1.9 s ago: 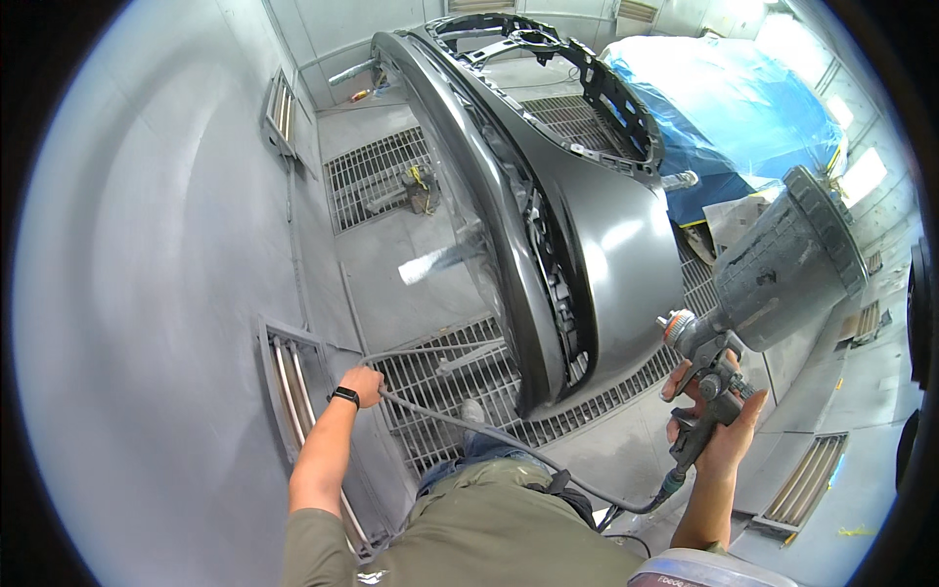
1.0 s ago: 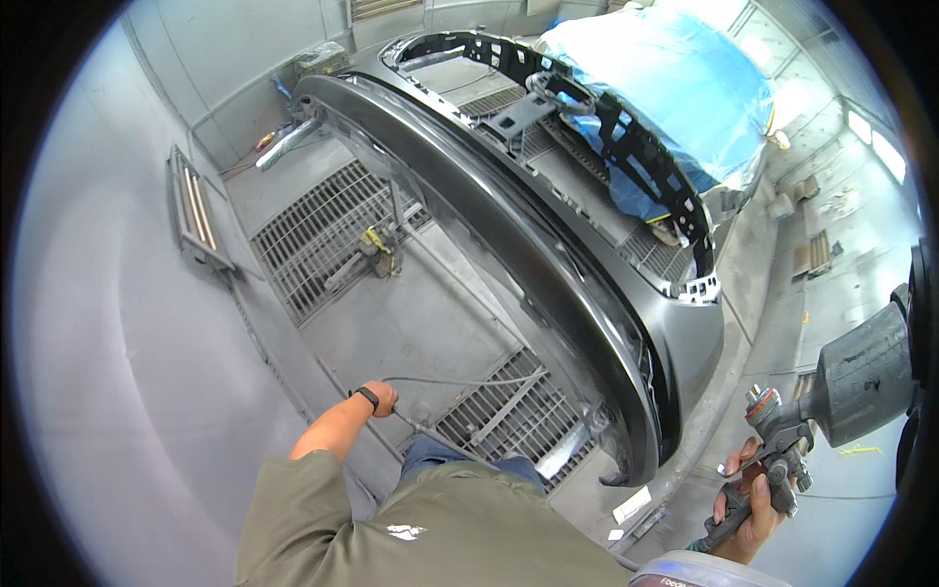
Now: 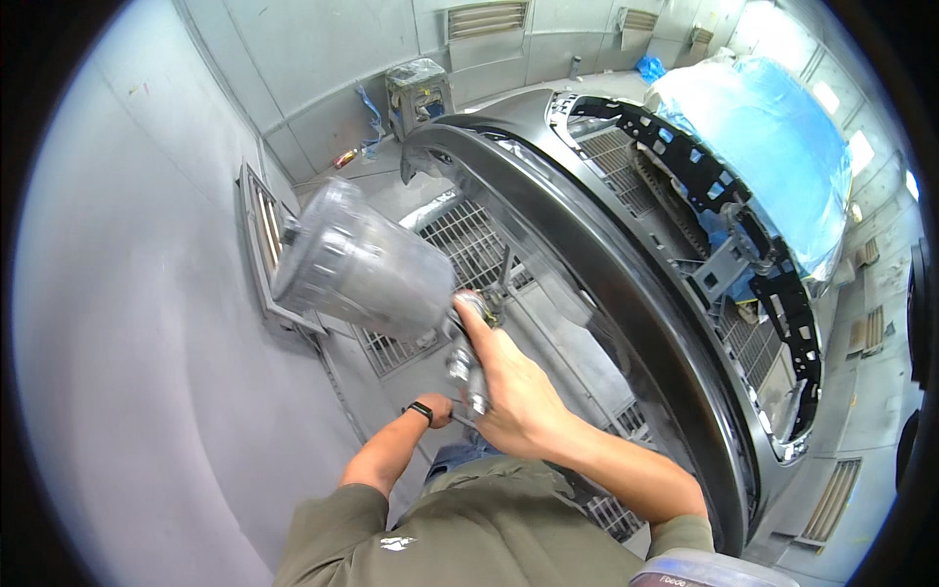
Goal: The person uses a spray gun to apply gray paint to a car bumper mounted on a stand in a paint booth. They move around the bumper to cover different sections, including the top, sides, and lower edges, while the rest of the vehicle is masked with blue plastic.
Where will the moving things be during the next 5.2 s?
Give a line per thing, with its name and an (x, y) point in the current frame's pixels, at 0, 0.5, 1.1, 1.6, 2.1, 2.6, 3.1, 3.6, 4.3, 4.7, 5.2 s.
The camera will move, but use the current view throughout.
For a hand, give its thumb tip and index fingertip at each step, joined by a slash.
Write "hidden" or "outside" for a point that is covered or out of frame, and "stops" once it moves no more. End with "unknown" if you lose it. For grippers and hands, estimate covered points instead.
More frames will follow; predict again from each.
gray spray gun with paint cup: (418, 298) (379, 119) (357, 156) (364, 165) (379, 118) (584, 288) outside outside (443, 90) (609, 165) (775, 577)
gray air hose: (467, 423) (477, 404) (448, 347) (446, 343) (466, 414) (454, 437) (475, 501) (505, 516) (435, 423) (456, 457) (481, 570)
left hand: (446, 416)/(444, 416) (435, 385)/(436, 386) (432, 401)/(434, 400) (430, 404)/(433, 404) (422, 374)/(422, 373) (425, 364)/(427, 360) (464, 399)/(464, 389) (469, 399)/(469, 390) (428, 363)/(435, 361) (444, 370)/(450, 364) (495, 435)/(498, 426)
right hand: (472, 392)/(467, 302) (392, 180)/(406, 131) (360, 185)/(378, 160) (366, 190)/(383, 170) (381, 168)/(405, 131) (531, 349)/(592, 313) outside/(672, 583) outside (423, 152)/(463, 113) (567, 231)/(589, 223) outside

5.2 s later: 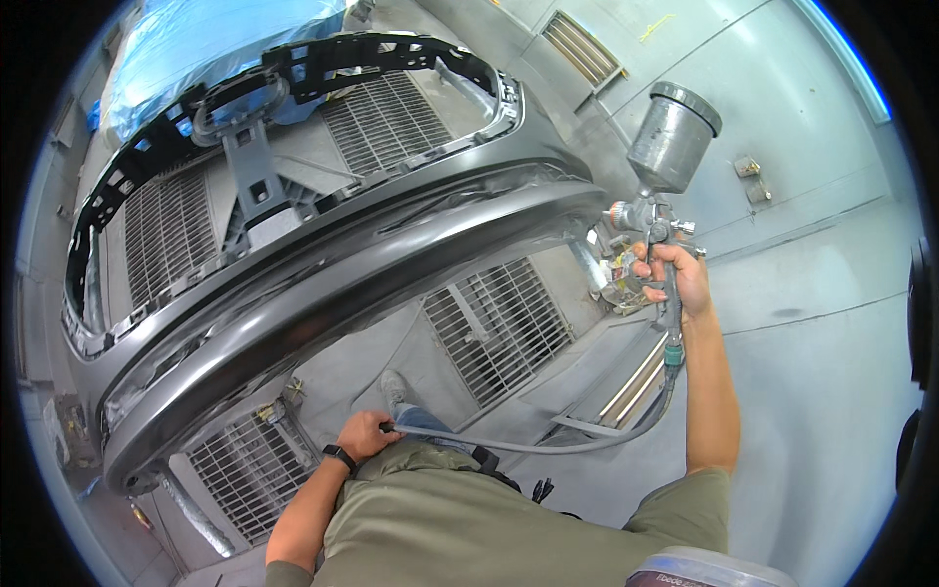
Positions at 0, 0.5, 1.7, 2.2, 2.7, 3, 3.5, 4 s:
gray spray gun with paint cup: (657, 179) (611, 134) (73, 349) (713, 220) (652, 217) (628, 244) (630, 215) (654, 164)
gray air hose: (543, 449) (540, 412) (426, 437) (492, 426) (497, 396) (495, 380) (519, 370) (557, 410)
left hand: (400, 435)/(390, 427) (394, 431)/(384, 424) (345, 465)/(337, 460) (372, 414)/(359, 409) (405, 383)/(387, 383) (404, 381)/(388, 384) (429, 371)/(416, 371) (449, 373)/(439, 368)
right hand: (658, 248)/(647, 226) (611, 189)/(607, 186) (140, 410)/(117, 350) (692, 264)/(688, 241) (662, 245)/(635, 241) (633, 260)/(611, 257) (636, 227)/(617, 236) (689, 188)/(654, 198)

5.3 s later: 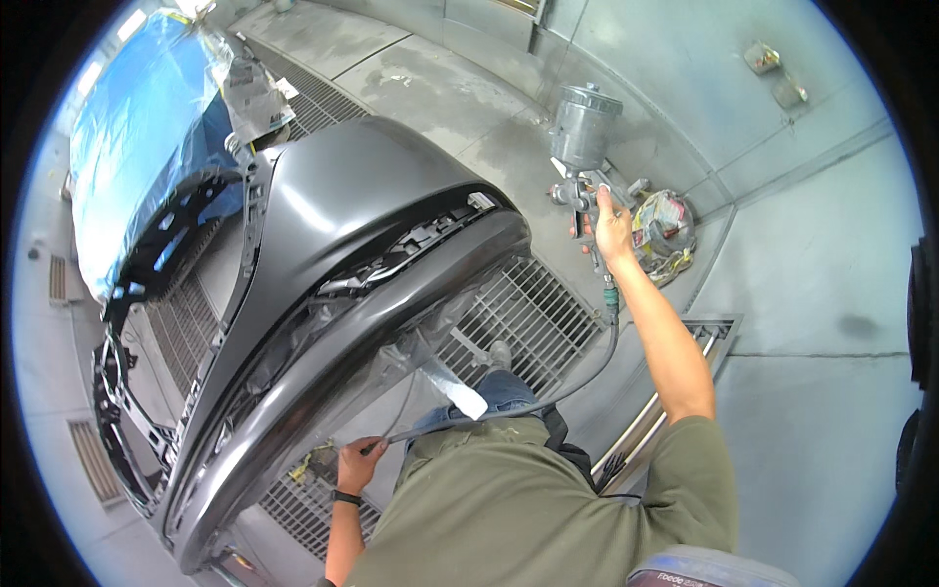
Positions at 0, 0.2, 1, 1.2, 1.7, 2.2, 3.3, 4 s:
gray spray gun with paint cup: (577, 161) (508, 162) (567, 149) (571, 122) (489, 25) outside (458, 16) (451, 139)
gray air hose: (528, 408) (525, 412) (561, 406) (568, 393) (591, 301) (611, 256) (543, 158) (507, 256)
left hand: (386, 444)/(379, 442) (387, 447)/(382, 444) (425, 440)/(420, 430) (430, 432)/(424, 422) (486, 425)/(475, 422) (531, 377)/(524, 384) (594, 225)/(606, 240) (559, 282)/(568, 278)
right hand: (601, 187)/(581, 194) (548, 187)/(527, 193) (593, 162)/(589, 177) (603, 133)/(593, 151) (546, 20)/(509, 52) outside/(563, 12) (485, 34)/(463, 26) (475, 134)/(450, 149)

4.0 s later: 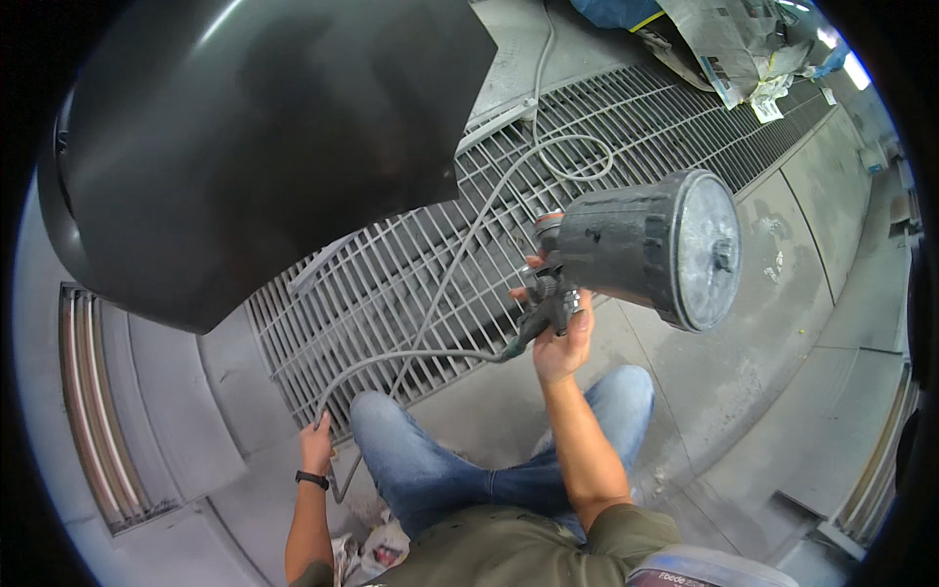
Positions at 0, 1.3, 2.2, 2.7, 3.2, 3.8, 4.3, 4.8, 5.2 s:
gray spray gun with paint cup: (584, 252) (354, 372) (632, 199) (545, 160) (576, 92) (615, 25) (532, 248) (628, 167) (246, 366)
gray air hose: (403, 354) (343, 353) (449, 308) (510, 316) (498, 285) (541, 270) (503, 385) (484, 380) (438, 402)
left hand: (324, 413)/(327, 430) (335, 409)/(337, 425) (382, 380)/(376, 396) (485, 392)/(467, 409) (499, 410)/(484, 435) (468, 384)/(452, 400) (408, 414)/(389, 424) (393, 418)/(382, 423) (381, 431)/(372, 436)
right hand: (585, 319)/(566, 252) (349, 392)/(331, 337) (647, 270)/(607, 211) (592, 181)/(549, 168) (622, 119)/(559, 103) (664, 67)/(604, 57) (583, 285)/(539, 262) (627, 237)/(614, 206) (297, 410)/(286, 364)

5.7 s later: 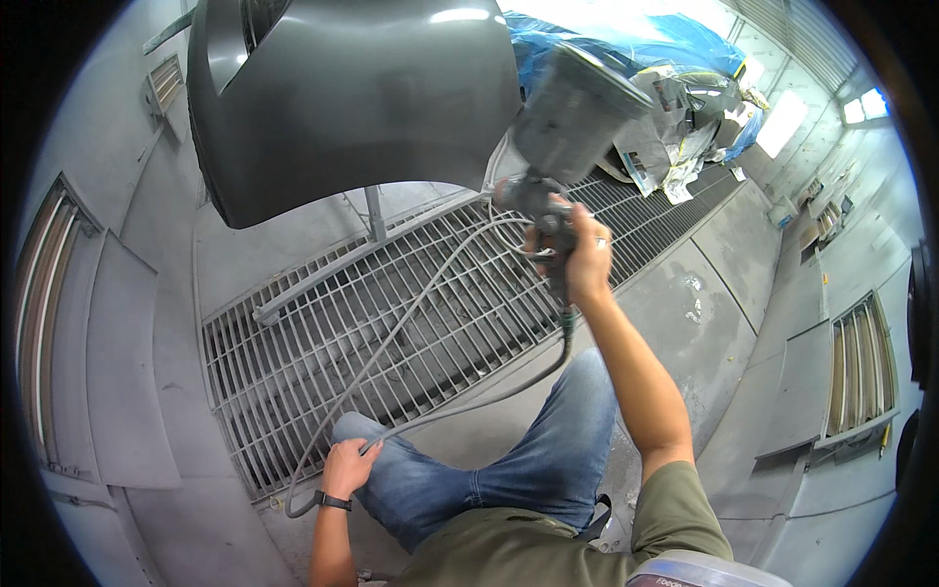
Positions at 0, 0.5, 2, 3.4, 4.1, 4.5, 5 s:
gray spray gun with paint cup: (549, 164) (599, 140) (566, 59) (598, 33) outside (631, 22) outside
gray air hose: (477, 404) (480, 406) (504, 394) (567, 374) (546, 460) (617, 388) (499, 439)
left hand: (380, 444)/(362, 456) (369, 438)/(352, 451) (380, 444)/(365, 457) (436, 443)/(414, 465) (411, 566)/(386, 586) (417, 495)/(389, 519) (344, 510)/(330, 531)
right hand: (577, 202)/(543, 198) (601, 175)/(579, 187) (582, 94)/(563, 119) (616, 58)/(597, 73) (495, 4)/(479, 24) (646, 39)/(635, 54) outside

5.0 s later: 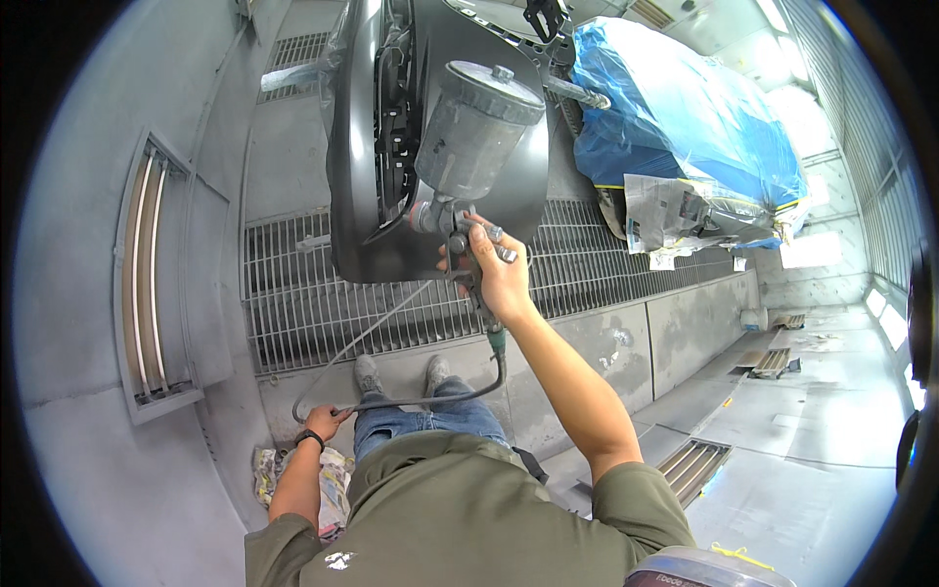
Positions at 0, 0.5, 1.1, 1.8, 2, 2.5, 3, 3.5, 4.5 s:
gray spray gun with paint cup: (452, 188) (643, 212) (483, 92) (635, 97) (521, 24) (608, 31) outside outside (581, 235)
gray air hose: (433, 401) (508, 395) (484, 373) (545, 366) (538, 348) (558, 341) (548, 319) (544, 287) (570, 281)
left hand: (352, 411)/(337, 418) (387, 388)/(368, 395) (370, 398)/(355, 407) (399, 374)/(382, 382) (391, 378)/(377, 385) (402, 377)/(393, 386) (409, 380)/(396, 380) (403, 379)/(391, 388) (541, 350)/(528, 368)
right hand: (481, 227)/(466, 216) (637, 233)/(620, 243) (512, 126)/(495, 146) (634, 124)/(625, 144) (543, 50)/(535, 75) (624, 50)/(611, 71) outside/(550, 17) outside/(558, 7) (601, 224)/(590, 208)

